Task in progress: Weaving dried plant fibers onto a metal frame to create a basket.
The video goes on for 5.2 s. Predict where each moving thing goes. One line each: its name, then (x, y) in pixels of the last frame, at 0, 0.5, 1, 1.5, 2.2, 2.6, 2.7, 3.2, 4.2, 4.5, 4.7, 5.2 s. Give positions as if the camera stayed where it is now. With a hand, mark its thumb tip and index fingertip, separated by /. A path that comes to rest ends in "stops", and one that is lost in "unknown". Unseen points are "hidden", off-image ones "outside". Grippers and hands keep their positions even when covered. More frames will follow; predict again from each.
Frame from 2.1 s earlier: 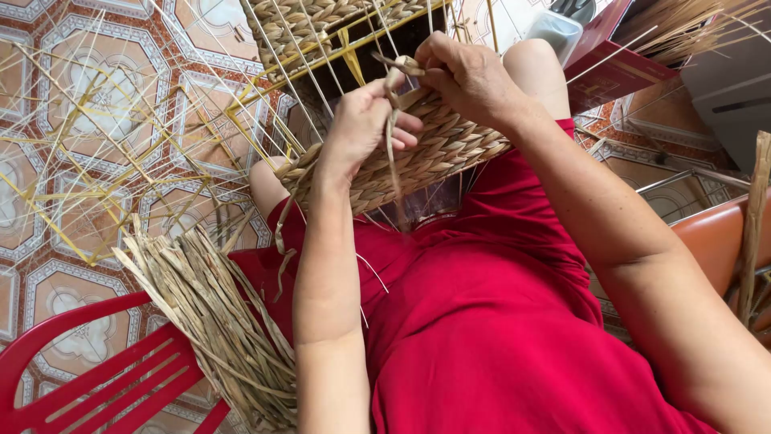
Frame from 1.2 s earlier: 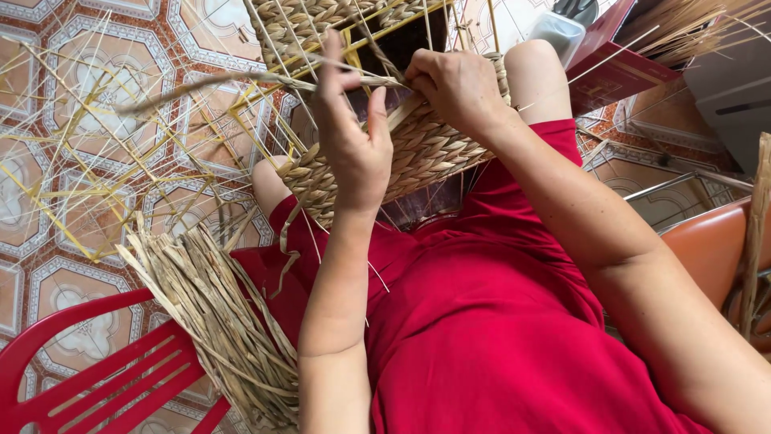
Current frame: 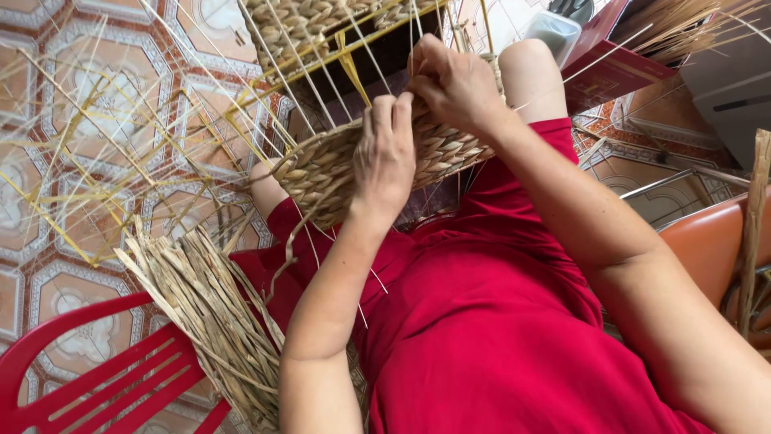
partly woven basket on metal frame: (416, 127) (400, 133) (397, 133) (400, 133) (397, 132) (390, 137) (394, 143) (375, 141) (397, 140) (396, 143) (395, 142) (402, 133)
dried fiber strand: (301, 223) (245, 195) (278, 87) (360, 109) (256, 117) (306, 95) (325, 57) (287, 45) (382, 34) (384, 34) (376, 43) (359, 106)
dried fiber strand: (407, 94) (335, 134) (263, 174) (375, 146) (372, 124) (228, 111) (206, 122) (363, 183) (354, 172) (349, 178) stops
left hand: (406, 136)/(406, 96) (369, 123)/(360, 111) (381, 72)/(390, 64) (360, 113)/(325, 78) (378, 137)/(361, 129) (348, 126)/(334, 131) (382, 130)/(364, 138) (403, 219)/(383, 211) (357, 91)/(361, 83) (358, 99)/(362, 91) (356, 106)/(360, 93) (375, 122)/(359, 113)
right hand: (412, 80)/(421, 66) (398, 109)/(394, 94) (406, 89)/(405, 80) (397, 93)/(387, 90) (397, 89)/(391, 85) (379, 104)/(383, 94) (381, 97)/(387, 88) (386, 88)/(389, 76) (387, 96)/(384, 87) (389, 105)/(381, 55) (388, 105)/(382, 48) (419, 87)/(408, 77)

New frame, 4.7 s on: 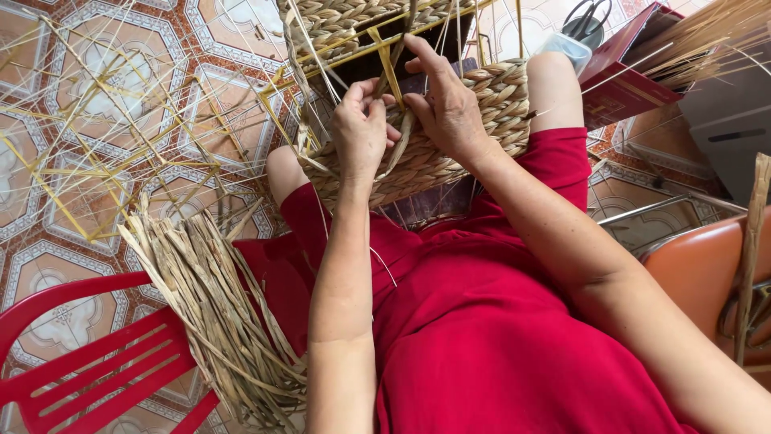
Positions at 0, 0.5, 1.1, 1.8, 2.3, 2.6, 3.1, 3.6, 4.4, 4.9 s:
partly woven basket on metal frame: (416, 135) (423, 127) (430, 118) (421, 122) (420, 125) (427, 125) (407, 142) (407, 141) (409, 146) (400, 154)
dried fiber strand: (404, 36) (382, 96) (365, 88) (362, 133) (293, 197) (293, 197) (203, 139) (242, 105) (278, 135) (316, 96)
dried fiber strand: (399, 151) (401, 149) (401, 149) (401, 149) (401, 149) (409, 123) (341, 121) (284, 57) (373, 124) (234, 149)
left hand: (377, 97)/(383, 84) (398, 113)/(382, 103) (336, 125)/(347, 126) (311, 142)/(330, 140) (240, 215)/(216, 212) (407, 125)/(402, 108) (325, 123)/(316, 117) (372, 65)/(377, 76) (394, 134)/(360, 133) (359, 108)/(346, 105)
right hand: (411, 97)/(414, 39) (444, 83)/(434, 72) (522, 72)/(519, 64) (521, 69)/(517, 62) (509, 71)/(504, 65) (472, 80)/(462, 74) (385, 114)/(381, 99) (399, 92)/(400, 83) (386, 88)/(388, 71) (370, 100)/(373, 92)

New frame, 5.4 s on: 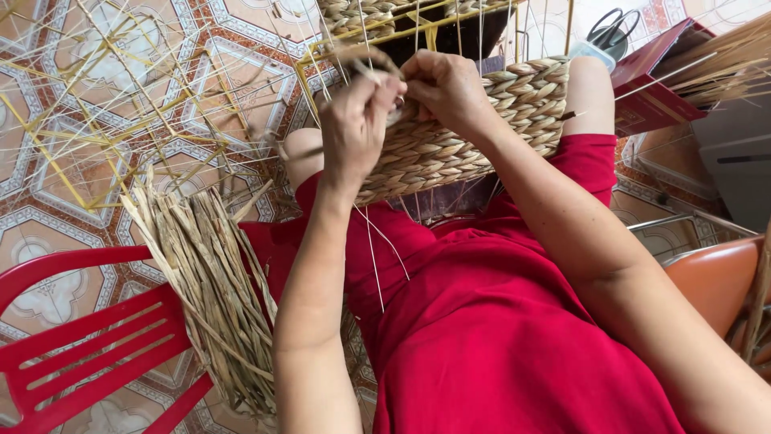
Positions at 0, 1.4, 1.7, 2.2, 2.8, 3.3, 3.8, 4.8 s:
partly woven basket on metal frame: (431, 135) (447, 102) (447, 102) (447, 102) (447, 102) (447, 102) (447, 102) (471, 107)
dried fiber strand: (359, 63) (353, 137) (353, 132) (355, 135) (353, 138) (356, 140) (376, 122) (308, 64)
dried fiber strand: (301, 154) (349, 114) (349, 111) (349, 114) (350, 117) (350, 119) (352, 122) (273, 165)
left hand: (390, 78)/(396, 85) (332, 151)/(327, 134) (330, 150)/(325, 135) (333, 153)/(329, 136) (333, 157)/(327, 139) (316, 158)/(310, 145) (375, 139)/(365, 125) (373, 110)/(365, 109)
right hand: (403, 85)/(401, 81) (642, 188)/(613, 165) (578, 151)/(569, 145) (605, 166)/(595, 161) (624, 169)/(613, 166) (621, 172)/(611, 170) (698, 250)/(659, 241) (385, 97)/(390, 90)

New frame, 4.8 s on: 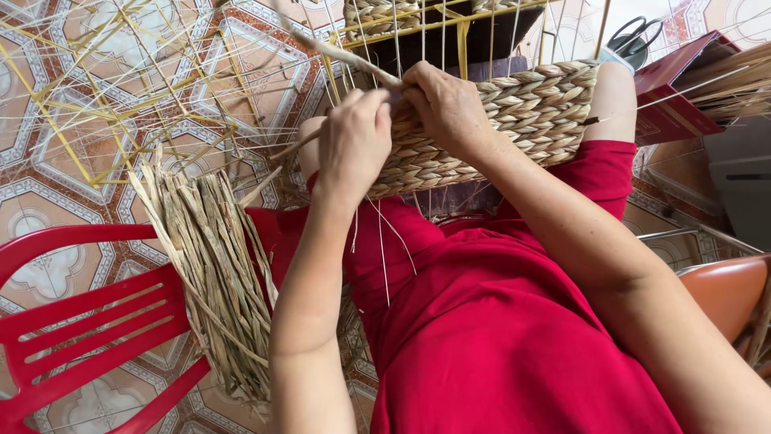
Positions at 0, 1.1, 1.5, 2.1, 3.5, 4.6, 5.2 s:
partly woven basket on metal frame: (494, 106) (494, 107) (490, 108) (489, 108) (454, 117) (449, 114) (469, 111)
dried fiber strand: (331, 51) (372, 119) (372, 109) (373, 87) (326, 146) stops
dried fiber strand: (289, 151) (384, 132) (333, 157) (260, 191) (361, 142) stops
long dried fiber strand: hidden hidden hidden hidden (248, 220) (126, 229) (287, 210)
left hand: (394, 102)/(387, 101) (372, 139)/(343, 93) (364, 114)/(357, 99) (385, 85)/(385, 96) (254, 195)/(247, 187) (28, 181)/(49, 170) (397, 173)/(396, 154)
right hand: (407, 90)/(412, 83) (404, 90)/(404, 75) (388, 115)/(385, 97) (397, 88)/(395, 85) (486, 119)/(478, 118) (479, 120)/(470, 118) (412, 157)/(412, 155)

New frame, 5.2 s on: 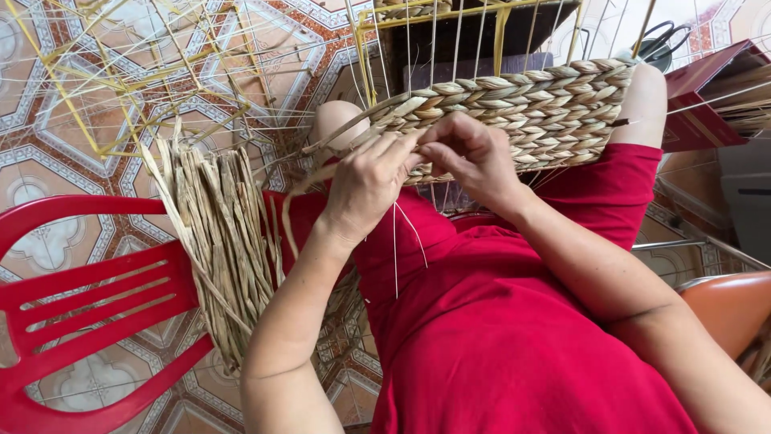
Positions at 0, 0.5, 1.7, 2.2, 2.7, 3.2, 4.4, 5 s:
dried fiber strand: (349, 123) (349, 123) hidden (376, 112) (367, 117) (358, 121) (346, 74) (355, 66)
long dried fiber strand: (301, 187) (306, 187) (403, 103) (338, 72) (292, 50) (342, 174) (273, 67) (264, 50)
left hand: (416, 157)/(416, 137) (399, 97)/(397, 87) (382, 123)/(388, 96) (371, 95)/(354, 91) (365, 70)/(386, 80) (342, 104)/(325, 62) (365, 124)/(353, 126) (380, 125)/(370, 114)
right hand: (432, 142)/(431, 140) (421, 84)/(423, 76) (413, 63)/(421, 57) (387, 91)/(391, 83) (401, 80)/(400, 78) (384, 96)/(385, 85) stops

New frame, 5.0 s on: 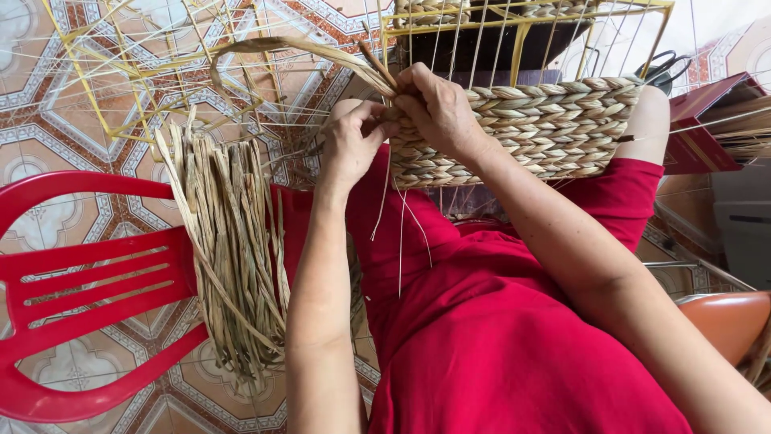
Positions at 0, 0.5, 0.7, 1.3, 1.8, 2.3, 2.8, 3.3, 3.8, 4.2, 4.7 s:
partly woven basket on metal frame: (506, 108) (504, 110) (506, 109) (510, 104) (513, 104) (523, 104) (518, 104) (509, 101) (513, 97) stops
dried fiber strand: (377, 65) (388, 60) (390, 58) (392, 54) hidden hidden hidden hidden hidden hidden hidden
long dried fiber strand: (289, 43) (300, 22) (312, 15) (327, 18) (390, 31) (401, 40) (305, 108) (290, 108) (274, 103) (278, 109) (269, 95)
left hand: (395, 126)/(386, 114) (388, 98)/(380, 91) (385, 93)/(384, 91) (384, 91)/(384, 75) (381, 79)/(393, 73) (358, 81)/(360, 76) (250, 85)/(261, 88) (318, 169)/(319, 161) (383, 122)/(378, 113) (373, 111)/(368, 110) (376, 97)/(377, 90)
right hand: (400, 98)/(405, 87) (404, 94)/(409, 82) (405, 95)/(410, 80) (404, 85)/(404, 80) (395, 90)/(399, 90) (458, 101)/(445, 97) (454, 106)/(441, 102) (370, 97)/(380, 90) (360, 100)/(377, 85) (358, 89)/(369, 85) (376, 89)/(381, 85)

